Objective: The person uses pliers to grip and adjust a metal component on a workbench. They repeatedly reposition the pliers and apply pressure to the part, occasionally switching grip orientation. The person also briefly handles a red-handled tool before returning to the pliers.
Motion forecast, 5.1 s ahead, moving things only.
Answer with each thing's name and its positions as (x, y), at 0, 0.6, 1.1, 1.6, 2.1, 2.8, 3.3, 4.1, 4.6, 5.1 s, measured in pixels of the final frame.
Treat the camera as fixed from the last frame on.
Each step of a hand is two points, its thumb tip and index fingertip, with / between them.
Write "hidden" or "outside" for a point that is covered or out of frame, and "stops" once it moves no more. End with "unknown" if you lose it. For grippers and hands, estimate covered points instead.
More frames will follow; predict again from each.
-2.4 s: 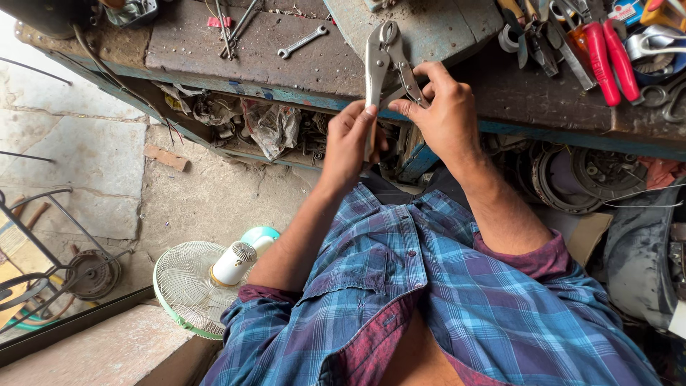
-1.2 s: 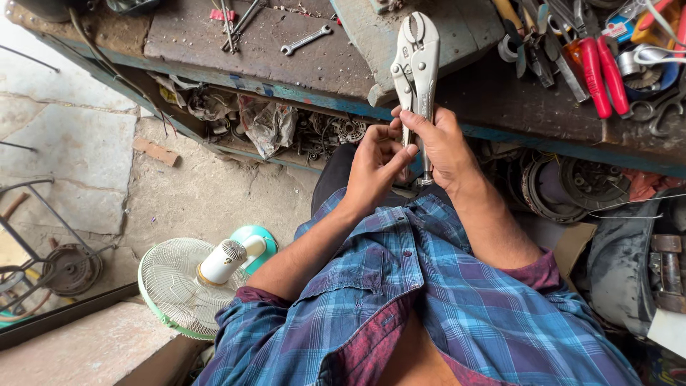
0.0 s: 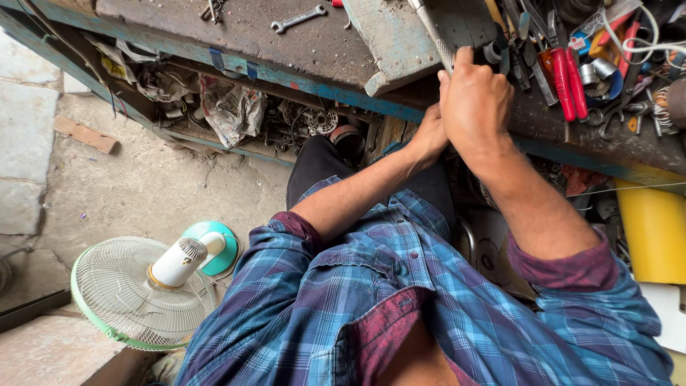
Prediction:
silver locking pliers: (442, 49) (438, 53) (444, 48) (438, 52) (447, 56) (444, 52) (422, 50) (429, 50) (426, 52) (424, 57)
left hand: (464, 106)/(472, 109) (451, 106)/(459, 117) (455, 107)/(465, 117) (453, 111)/(460, 129) (451, 114)/(461, 124) (444, 115)/(454, 129) (455, 120)/(458, 122) (452, 118)/(457, 123) (416, 80)/(445, 86) (402, 71)/(456, 74)
right hand: (441, 73)/(462, 67) (435, 78)/(456, 75) (437, 80)/(461, 72) (433, 84)/(459, 77) (442, 87)/(467, 81) (438, 83)/(461, 76) (420, 84)/(442, 71) (424, 81)/(450, 60) (421, 78)/(446, 56) (427, 75)/(445, 60)

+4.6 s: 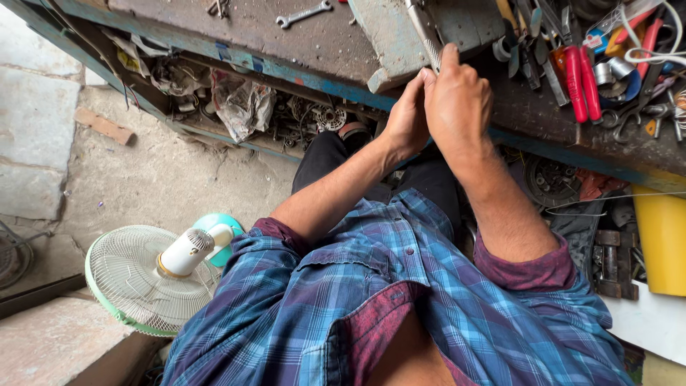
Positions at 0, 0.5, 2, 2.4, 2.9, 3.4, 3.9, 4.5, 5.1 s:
silver locking pliers: (430, 45) (427, 51) (434, 48) (432, 54) (431, 54) (431, 59) (435, 50) (438, 41) (442, 39)
left hand: (419, 74)/(449, 81) (404, 64)/(460, 68) (467, 98)/(465, 94) (463, 99)/(461, 94) (461, 101)/(460, 98) (463, 101)/(465, 98) (468, 99)/(465, 83) (460, 89)/(462, 73) (465, 92)/(468, 82)
right hand: (424, 72)/(450, 50) (430, 69)/(449, 53) (437, 63)/(449, 44) (421, 73)/(447, 47) (422, 77)/(446, 49) (430, 74)/(446, 52) (441, 70)/(452, 49) (445, 61)/(453, 45) (449, 58)/(461, 42)

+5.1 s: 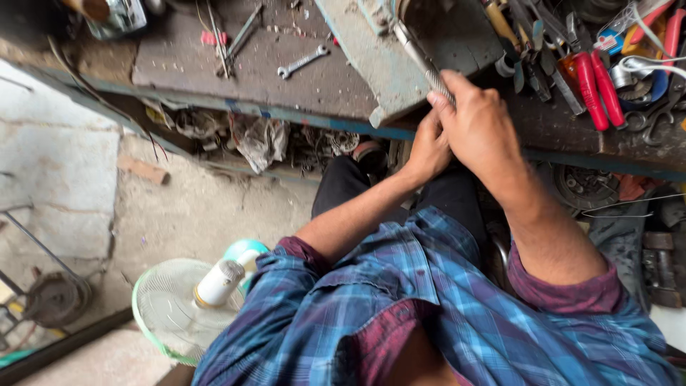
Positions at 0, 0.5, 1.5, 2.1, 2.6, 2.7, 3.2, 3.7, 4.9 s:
silver locking pliers: (428, 71) (433, 70) (441, 83) (436, 79) (438, 79) (442, 75) (435, 75) (443, 74) (439, 78)
left hand: (460, 115)/(463, 105) (432, 104)/(461, 106) (421, 82)/(468, 89) (441, 90)/(465, 84) (443, 94)/(465, 87) (443, 93)/(468, 86) (444, 89)/(468, 83) (450, 117)/(463, 120) (490, 154)/(504, 156)
right hand: (431, 94)/(444, 76) (439, 89)/(454, 69) (455, 122)/(487, 81) (452, 116)/(477, 83) (453, 116)/(470, 87) (454, 115)/(465, 89) (451, 106)/(471, 87) (460, 105)/(470, 96) (452, 113)/(463, 103)

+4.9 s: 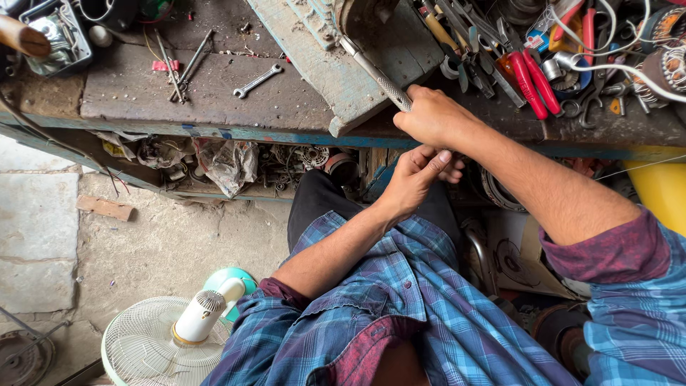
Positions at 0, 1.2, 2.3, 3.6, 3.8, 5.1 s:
silver locking pliers: (387, 85) (387, 84) (380, 87) (390, 131) (389, 140) (343, 197)
left hand: (446, 154)/(460, 154) (417, 140)/(424, 139) (388, 98)/(405, 97) (408, 133)/(418, 150) (396, 136)/(411, 146) (343, 185)/(354, 188)
right hand: (404, 118)/(414, 106) (397, 117)/(410, 110) (390, 126)/(412, 99) (410, 163)/(424, 139) (410, 177)/(436, 147) (431, 197)/(457, 163)

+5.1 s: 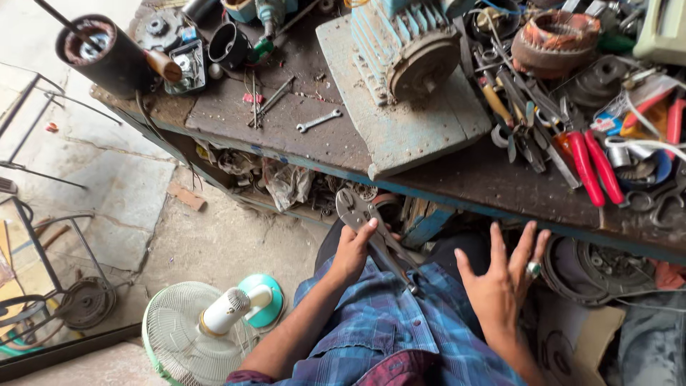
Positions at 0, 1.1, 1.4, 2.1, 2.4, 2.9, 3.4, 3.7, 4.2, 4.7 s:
silver locking pliers: (372, 232) (364, 211) (402, 171) (395, 140) (393, 144) (385, 141) (372, 148) stops
left hand: (373, 221)/(385, 226) (370, 203)/(380, 201) (415, 182)/(411, 174) (386, 159)/(393, 152) (385, 165)/(386, 153) (374, 163)/(380, 151) (356, 170)/(368, 158) (354, 171)/(366, 159) (351, 173)/(366, 179) (352, 179)/(366, 192)
right hand: (458, 252)/(491, 225) (386, 243)/(404, 203) (411, 218)/(422, 219) (452, 173)/(454, 195) (445, 174)/(444, 192) (404, 177)/(424, 155) (386, 177)/(410, 156) (387, 176)/(411, 163) (379, 180)/(411, 171) (379, 179)/(414, 178)

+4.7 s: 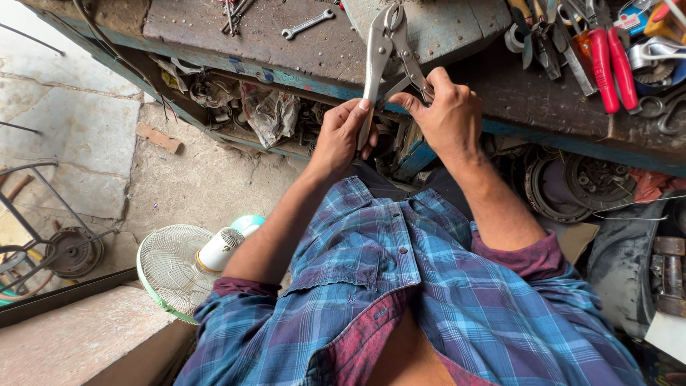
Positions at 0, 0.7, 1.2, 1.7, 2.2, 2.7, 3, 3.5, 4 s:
silver locking pliers: (383, 62) (382, 64) (387, 74) (397, 83) (392, 84) (408, 81) (408, 89) (462, 82) (430, 121)
left hand: (364, 98)/(378, 114) (352, 96)/(354, 121) (371, 112)/(378, 133) (380, 114)/(397, 124) (384, 123)/(394, 136) (400, 129)/(395, 137) (404, 143)/(409, 145) (462, 147)/(447, 129) (418, 139)/(408, 113)
right hand: (393, 99)/(429, 99) (394, 111)/(429, 114) (386, 121)/(422, 99) (386, 134)/(431, 85) (388, 127)/(421, 100) (398, 124)/(434, 101) (404, 129)/(436, 102) (458, 122)/(452, 107) (441, 143)/(425, 143)

